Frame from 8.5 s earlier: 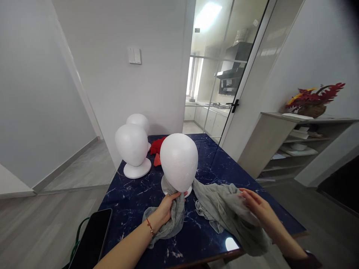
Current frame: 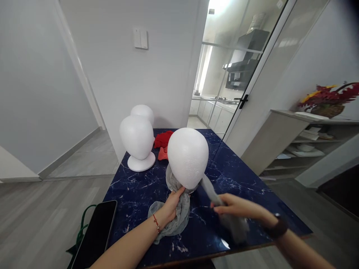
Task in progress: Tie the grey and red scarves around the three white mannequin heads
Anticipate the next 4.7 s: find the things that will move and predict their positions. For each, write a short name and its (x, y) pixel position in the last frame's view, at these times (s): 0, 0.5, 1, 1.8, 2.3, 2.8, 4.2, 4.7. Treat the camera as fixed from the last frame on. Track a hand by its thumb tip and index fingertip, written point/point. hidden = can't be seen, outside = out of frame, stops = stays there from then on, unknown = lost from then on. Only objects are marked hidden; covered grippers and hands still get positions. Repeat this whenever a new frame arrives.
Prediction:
grey scarf: (181, 205) (187, 212) (185, 214) (183, 215) (176, 207) (189, 216) (189, 208) (183, 202)
left hand: (186, 186)/(187, 187) (189, 189)/(189, 186) (189, 191)/(188, 187) (192, 200)/(191, 190) (173, 200)/(173, 203) (184, 210)/(195, 205) (188, 196)/(192, 200) (180, 196)/(184, 201)
right hand: (216, 209)/(213, 210) (185, 209)/(187, 214) (185, 207)/(192, 217) (187, 207)/(187, 212) (192, 199)/(187, 206) (189, 207)/(184, 201) (202, 267)/(190, 223) (196, 210)/(194, 212)

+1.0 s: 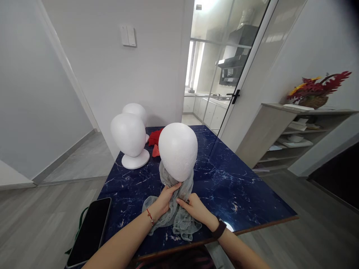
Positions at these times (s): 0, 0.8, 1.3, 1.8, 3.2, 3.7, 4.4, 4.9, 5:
grey scarf: (178, 205) (175, 207) (169, 199) (179, 206) (180, 199) (176, 195) (179, 192) stops
left hand: (181, 183)/(181, 180) (183, 191)/(184, 183) (166, 193)/(165, 196) (174, 201)/(185, 196) (180, 189)/(184, 192) (172, 189)/(175, 194) (177, 196)/(169, 194) (178, 195)/(180, 193) (177, 197)/(181, 195)
right hand: (177, 199)/(185, 208) (179, 199)/(180, 204) (183, 191)/(179, 198) (180, 198)/(176, 194) (191, 250)/(181, 213) (188, 201)/(186, 204) (185, 178)/(178, 185) (189, 186)/(185, 184) (196, 189)/(196, 181)

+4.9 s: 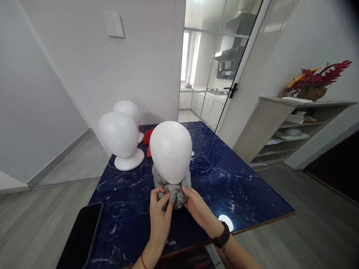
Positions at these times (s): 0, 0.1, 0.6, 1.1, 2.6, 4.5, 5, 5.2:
grey scarf: (173, 193) (174, 192) (172, 190) (178, 203) (174, 201) hidden hidden (199, 136)
white mannequin head: (171, 153) (171, 153) (171, 153) (171, 153) (172, 154) hidden hidden (202, 114)
left hand: (172, 198)/(175, 196) (172, 200)/(175, 198) (160, 201)/(158, 200) (175, 206)/(176, 198) (161, 191)/(158, 177) (166, 180)/(167, 173) stops
right hand: (184, 188)/(179, 185) (191, 191)/(192, 182) (195, 173)/(193, 173) (184, 212)/(182, 204) (187, 168)/(185, 170) unknown

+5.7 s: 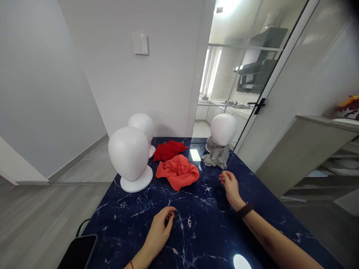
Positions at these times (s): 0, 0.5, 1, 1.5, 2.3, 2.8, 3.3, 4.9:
white mannequin head: (130, 157) (130, 157) (130, 157) (130, 157) (128, 157) (162, 167) (167, 169) (166, 164)
coral red scarf: (178, 171) (178, 171) (178, 171) (178, 171) (206, 182) (231, 181) (209, 191) (206, 221)
left hand: (173, 215)/(178, 211) (168, 214)/(173, 210) (165, 218)/(171, 208) (157, 207)/(156, 197) (143, 176)/(126, 172) (174, 193)/(156, 180) (175, 194)/(159, 178) (193, 237)/(190, 217)
right hand: (221, 171)/(220, 173) (169, 216)/(166, 217) (169, 227)/(162, 219) (175, 214)/(169, 208) (231, 182)/(226, 183) (251, 179)/(243, 169) (221, 187)/(217, 179) (227, 193)/(220, 184)

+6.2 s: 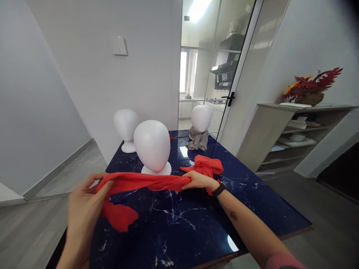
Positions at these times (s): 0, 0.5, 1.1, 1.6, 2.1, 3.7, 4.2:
coral red scarf: (168, 182) (185, 187) (182, 192) (180, 185) (182, 169) (192, 167) (188, 172)
left hand: (114, 178)/(110, 175) (179, 196)/(178, 174) (174, 205)/(178, 209) (169, 196)/(177, 204) (133, 169)/(137, 180) (155, 173)/(148, 166) (158, 175)/(149, 172)

